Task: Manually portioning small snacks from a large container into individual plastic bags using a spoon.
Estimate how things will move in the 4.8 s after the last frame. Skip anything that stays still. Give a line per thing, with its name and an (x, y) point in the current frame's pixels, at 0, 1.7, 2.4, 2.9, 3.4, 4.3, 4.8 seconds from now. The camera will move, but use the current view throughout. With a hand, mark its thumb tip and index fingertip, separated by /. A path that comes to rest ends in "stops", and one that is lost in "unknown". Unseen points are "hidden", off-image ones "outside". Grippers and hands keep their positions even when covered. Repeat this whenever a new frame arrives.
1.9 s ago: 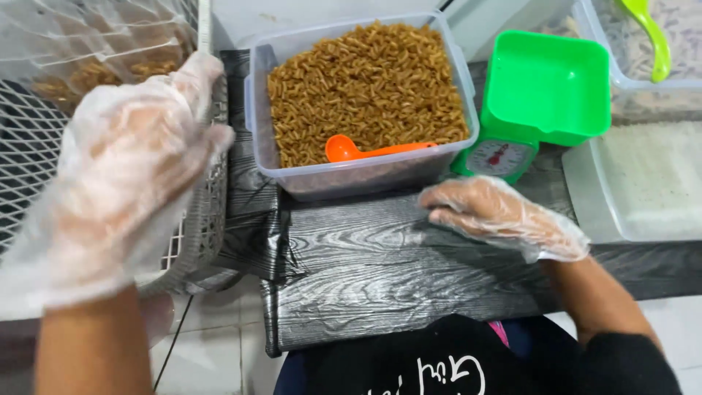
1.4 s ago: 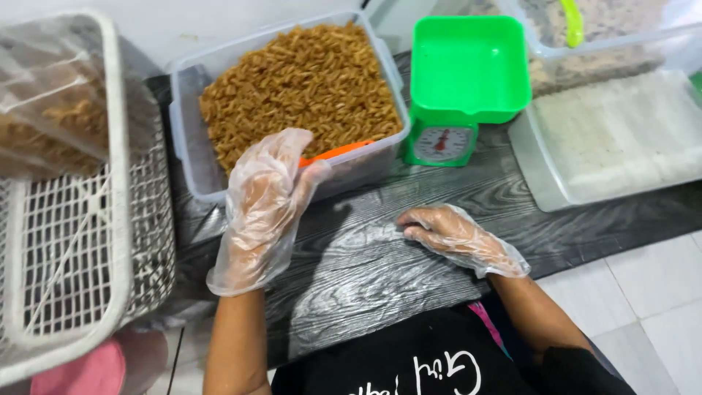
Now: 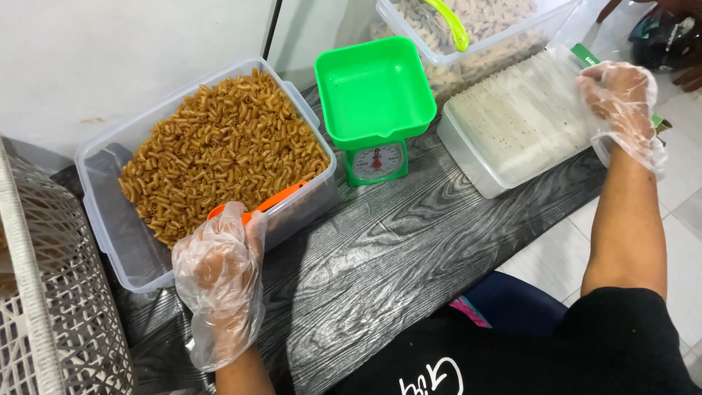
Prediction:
stack of empty clear plastic bags: (570, 82) (569, 89) (575, 73) (595, 51) (579, 66) (568, 85) (566, 82)
right hand: (583, 78)/(579, 76) (590, 85)/(587, 87) (599, 80)/(600, 84) (624, 50)/(626, 67) (608, 62)/(605, 66) (587, 74)/(581, 82) (616, 76)/(595, 81)

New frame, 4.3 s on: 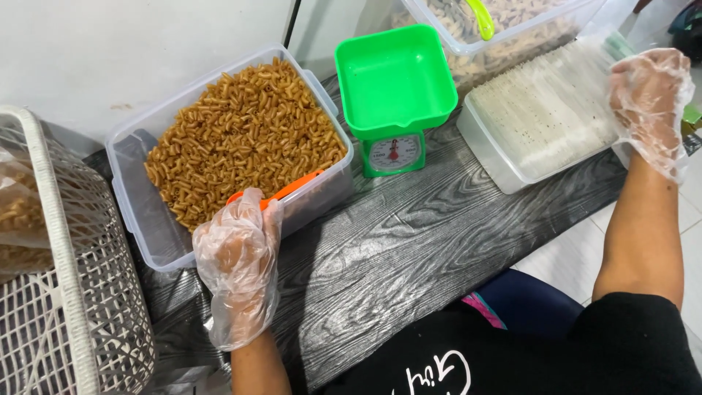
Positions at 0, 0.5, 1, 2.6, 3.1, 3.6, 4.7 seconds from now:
stack of empty clear plastic bags: (601, 79) (599, 76) (604, 63) (617, 49) hidden hidden (303, 258)
right hand: (623, 68)/(616, 76) (655, 70)/(631, 75) (635, 66)/(644, 85) (623, 63)/(658, 76) unknown

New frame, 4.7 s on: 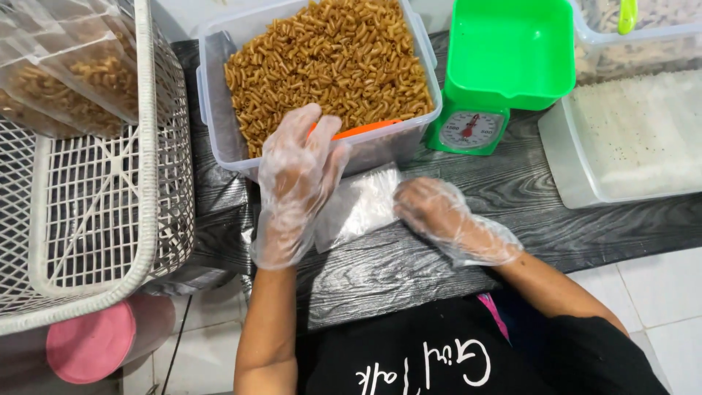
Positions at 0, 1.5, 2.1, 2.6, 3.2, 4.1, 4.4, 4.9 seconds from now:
orange plastic spoon: (346, 134) (346, 134) (346, 134) (346, 134) (346, 134) (324, 119) (303, 85) (300, 115)
single small clear plastic bag: hidden hidden hidden (330, 203) (192, 77) (255, 96) stops
left hand: (350, 146)/(338, 121) (409, 247)/(379, 164) (393, 245)/(361, 174) (347, 225)/(295, 156) (239, 59)/(107, 11) (294, 112)/(227, 52) (294, 113)/(234, 53) (291, 110)/(225, 52)
right hand: (392, 214)/(399, 203) (413, 203)/(407, 194) (366, 233)/(363, 221) (352, 212)/(344, 196) (352, 111)/(356, 113) (361, 108)/(367, 105) (338, 84)/(330, 82) (298, 114)/(297, 108)

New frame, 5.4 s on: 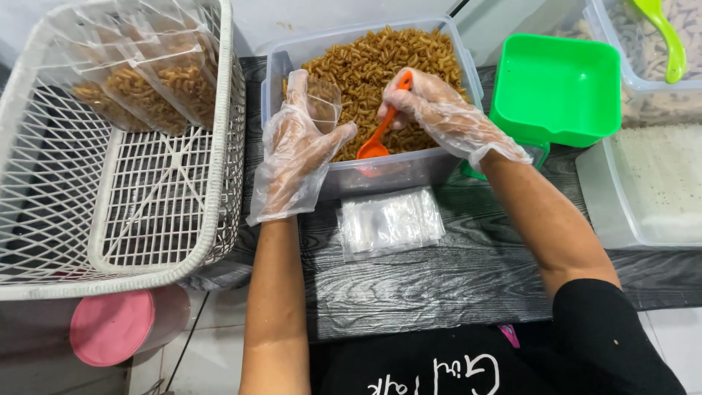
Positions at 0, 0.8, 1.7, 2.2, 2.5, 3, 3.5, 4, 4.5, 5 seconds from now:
orange plastic spoon: (384, 125) (408, 77) (349, 97) (348, 93) (382, 67) (379, 121) (409, 118) (416, 110) (381, 59) (351, 87)
left hand: (353, 127)/(299, 70) (354, 129)/(303, 70) (361, 126)/(320, 81) (364, 127)/(311, 78) (353, 127)/(307, 70) (351, 129)/(306, 72) (353, 127)/(305, 72) (353, 128)/(304, 71) (356, 128)/(303, 69) (369, 121)/(324, 86)
right hand: (390, 94)/(388, 101) (444, 18)/(441, 27) (365, 125)/(365, 119) (365, 134)/(361, 132) (411, 76)/(404, 69) (388, 99)/(384, 104) (416, 79)/(414, 89) (435, 56)/(431, 62) (417, 36)/(422, 30) (363, 106)/(367, 102)

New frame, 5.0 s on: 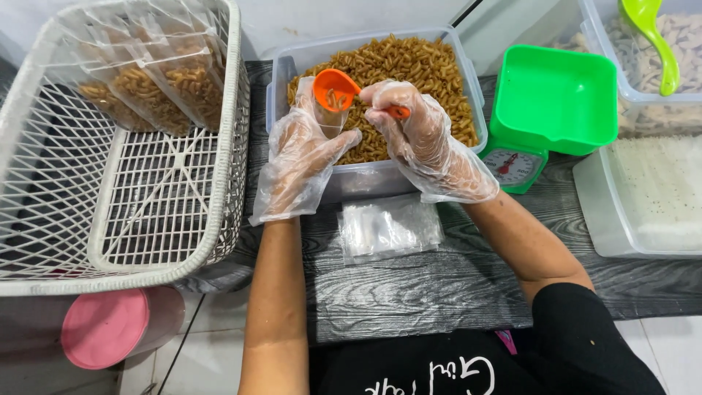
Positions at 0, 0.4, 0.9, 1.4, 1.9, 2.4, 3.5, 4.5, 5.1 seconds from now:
orange plastic spoon: (356, 93) (357, 95) (377, 115) (385, 133) (409, 123) (405, 63) (389, 97) (404, 130) (414, 118)
left hand: (373, 127)/(329, 92) (368, 137)/(321, 96) (360, 133)/(307, 75) (359, 135)/(320, 82) (358, 132)/(312, 76) (357, 134)/(315, 77) (362, 134)/(318, 78) (365, 136)/(319, 80) (358, 135)/(311, 76)
right hand: (368, 111)/(372, 108) (376, 122)/(374, 126) (398, 95)/(392, 94) (397, 110)/(395, 106) (426, 90)/(425, 79) (439, 31)/(447, 26) (405, 85)/(405, 85) (411, 104)/(412, 102) (440, 71)/(443, 66)

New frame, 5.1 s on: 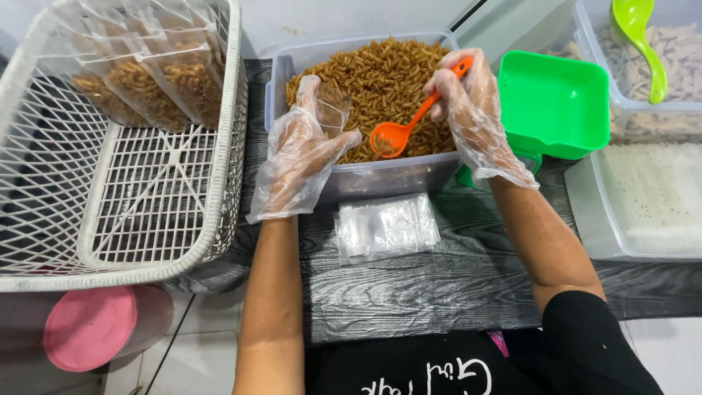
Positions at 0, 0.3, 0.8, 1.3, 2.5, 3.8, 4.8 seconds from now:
orange plastic spoon: (414, 118) (406, 76) (354, 93) (352, 99) (376, 134) (410, 113) (349, 97)
left hand: (358, 134)/(313, 75) (360, 133)/(311, 75) (359, 138)/(306, 75) (368, 139)/(318, 85) (366, 137)/(318, 84) (359, 133)/(311, 74) (371, 136)/(320, 90)
right hand: (440, 73)/(444, 68) (449, 38)/(456, 35) (382, 101)/(382, 96) (366, 130)/(368, 126) (388, 115)/(389, 118) (446, 67)/(447, 58) (357, 137)/(356, 137)

